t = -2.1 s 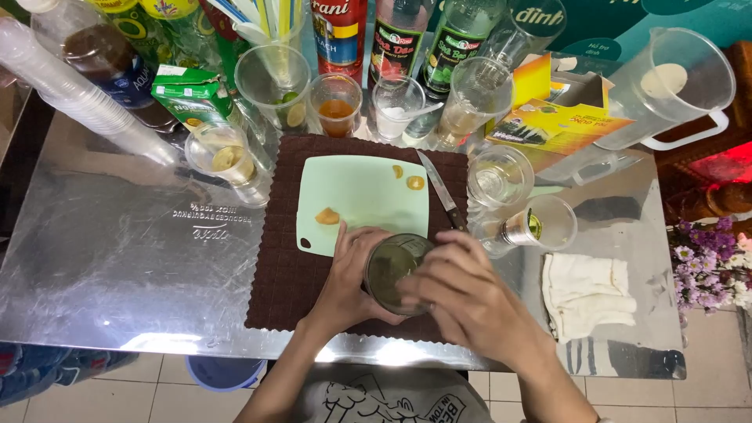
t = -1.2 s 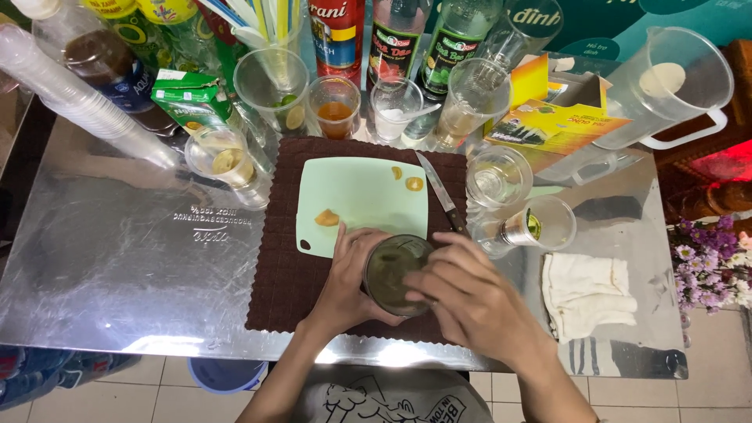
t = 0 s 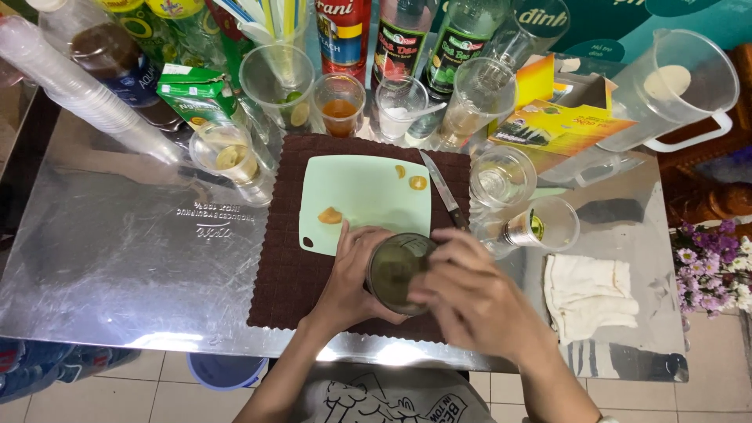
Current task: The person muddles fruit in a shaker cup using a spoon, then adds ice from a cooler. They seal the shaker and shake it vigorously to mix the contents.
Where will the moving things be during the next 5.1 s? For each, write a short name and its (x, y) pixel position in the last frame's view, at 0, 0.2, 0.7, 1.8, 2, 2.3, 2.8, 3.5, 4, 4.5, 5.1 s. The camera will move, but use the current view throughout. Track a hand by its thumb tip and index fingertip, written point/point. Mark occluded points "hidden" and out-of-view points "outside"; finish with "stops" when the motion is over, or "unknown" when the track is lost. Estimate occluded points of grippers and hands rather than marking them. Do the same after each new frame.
clear plastic shaker cup: (402, 273) (401, 271) (401, 272) (402, 273) (399, 273) (400, 272) (397, 272) (397, 281) (377, 254) (399, 278) (398, 273)
long metal spoon: (417, 287) (419, 278) (416, 282) (418, 280) (409, 284) (416, 279) (409, 288) (434, 295) (452, 322) (418, 298) (413, 286)
left hand: (409, 322)/(394, 237) (410, 321)/(394, 237) (408, 324)/(395, 238) (410, 320)/(395, 239) (408, 324)/(393, 237) (409, 323)/(392, 236) (408, 323)/(393, 238) (414, 303)/(387, 237) (398, 279)/(366, 224) (421, 303)/(385, 236) (418, 310)/(388, 236)
right hand: (424, 290)/(413, 298) (413, 277)/(408, 278) (410, 287)/(408, 283) (419, 280)/(415, 280) (414, 291)/(401, 290) (420, 284)/(407, 283) (416, 292)/(396, 295) (440, 319)/(434, 302) (483, 370)/(468, 345) (427, 307)/(420, 290) (417, 295)/(406, 284)

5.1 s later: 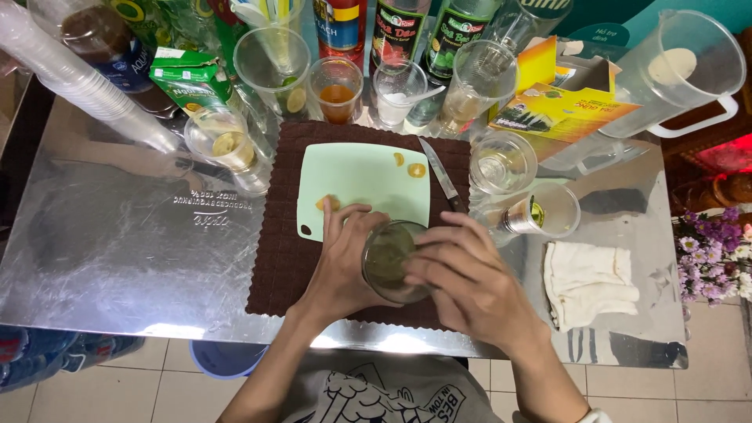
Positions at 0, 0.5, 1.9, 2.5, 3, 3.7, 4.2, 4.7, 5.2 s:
long metal spoon: (411, 273) (414, 275) (412, 271) (419, 271) (411, 280) (412, 292) (416, 282) (424, 273) (422, 272)
right hand: (416, 281)/(405, 270) (414, 282)/(408, 270) (417, 283)/(405, 281) (418, 276)/(415, 274) (414, 286)/(403, 289) (421, 286)/(408, 292) (430, 284)/(412, 289) (419, 275)/(421, 278) (416, 272)/(420, 268)

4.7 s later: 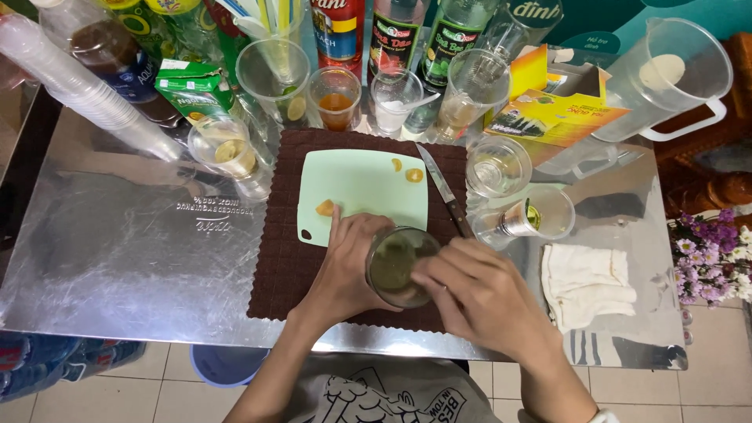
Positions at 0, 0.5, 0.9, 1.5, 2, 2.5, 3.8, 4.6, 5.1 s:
long metal spoon: (421, 274) (419, 273) (406, 291) (407, 285) (405, 291) (410, 284) (413, 272) stops
right hand: (417, 276)/(418, 279) (413, 273)/(417, 269) (417, 296)/(397, 291) (418, 293)/(403, 289) (415, 294)/(396, 293) (417, 289)/(409, 294) (432, 283)/(411, 289) (416, 279)/(413, 281) (413, 275)/(416, 274)

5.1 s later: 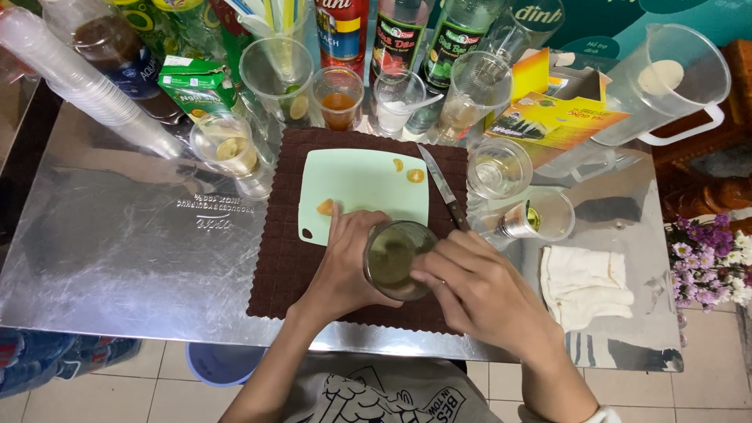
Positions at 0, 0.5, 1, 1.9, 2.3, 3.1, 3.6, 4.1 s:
clear plastic shaker cup: (399, 260) (398, 259) (398, 260) (399, 260) (398, 260) (409, 279) (416, 287) (410, 279)
long metal spoon: (418, 273) (415, 268) (408, 270) (416, 273) (411, 272) (505, 309) (497, 332) (415, 291)
left hand: (410, 302)/(387, 224) (407, 301)/(388, 222) (411, 301)/(387, 223) (412, 300)/(388, 225) (410, 299)/(388, 226) (417, 304)/(401, 237) (422, 310)/(412, 246) (419, 309)/(402, 238)
right hand: (416, 275)/(419, 274) (415, 271)/(411, 270) (418, 276)/(402, 276) (413, 276)/(412, 279) (420, 275)/(402, 276) (528, 317)/(512, 315) (506, 358)/(488, 341) (429, 309)/(407, 303)

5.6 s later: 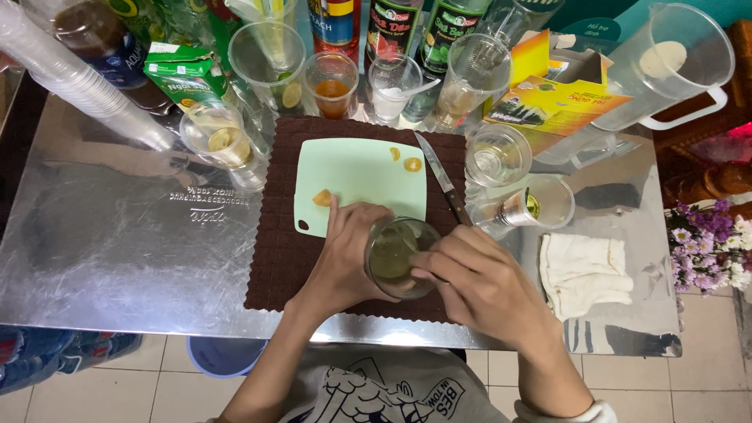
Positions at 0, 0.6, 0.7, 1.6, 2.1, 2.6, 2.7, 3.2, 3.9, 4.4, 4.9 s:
clear plastic shaker cup: (402, 257) (402, 256) (400, 255) (400, 258) (358, 259) (313, 312) (314, 328) (340, 330) (555, 270) outside outside
long metal spoon: (421, 261) (418, 277) (412, 269) (509, 312) (488, 229) (429, 242) (424, 238) (409, 231) stops
left hand: (414, 294)/(390, 220) (413, 299)/(388, 218) (413, 294)/(388, 217) (411, 295)/(385, 219) (388, 294)/(335, 229) (352, 345)/(289, 287) (352, 359)/(290, 300) (377, 364)/(317, 288) (598, 328)/(542, 212) outside outside/(730, 404)
right hand: (421, 271)/(419, 265) (433, 280)/(416, 287) (420, 278)/(402, 277) (527, 326)/(503, 319) (537, 252)/(523, 244) (453, 283)/(441, 270) (446, 282)/(435, 267) (434, 285)/(430, 259) (667, 309)/(666, 287) outside outside

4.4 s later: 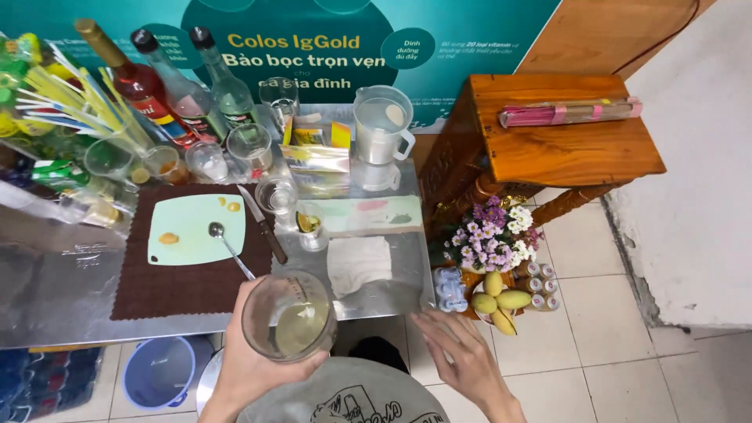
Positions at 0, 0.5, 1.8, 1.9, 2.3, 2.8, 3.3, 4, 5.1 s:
clear plastic shaker cup: (289, 317) (298, 329) (404, 368) (411, 399) outside outside outside outside outside
left hand: (321, 353)/(278, 282) (336, 360)/(279, 294) (440, 392)/(373, 337) (450, 422)/(382, 369) outside outside outside outside outside
right hand: (428, 337)/(415, 317) (431, 310)/(421, 284) (478, 324)/(461, 307) (479, 335)/(460, 320) (421, 360)/(403, 356) outside outside outside outside

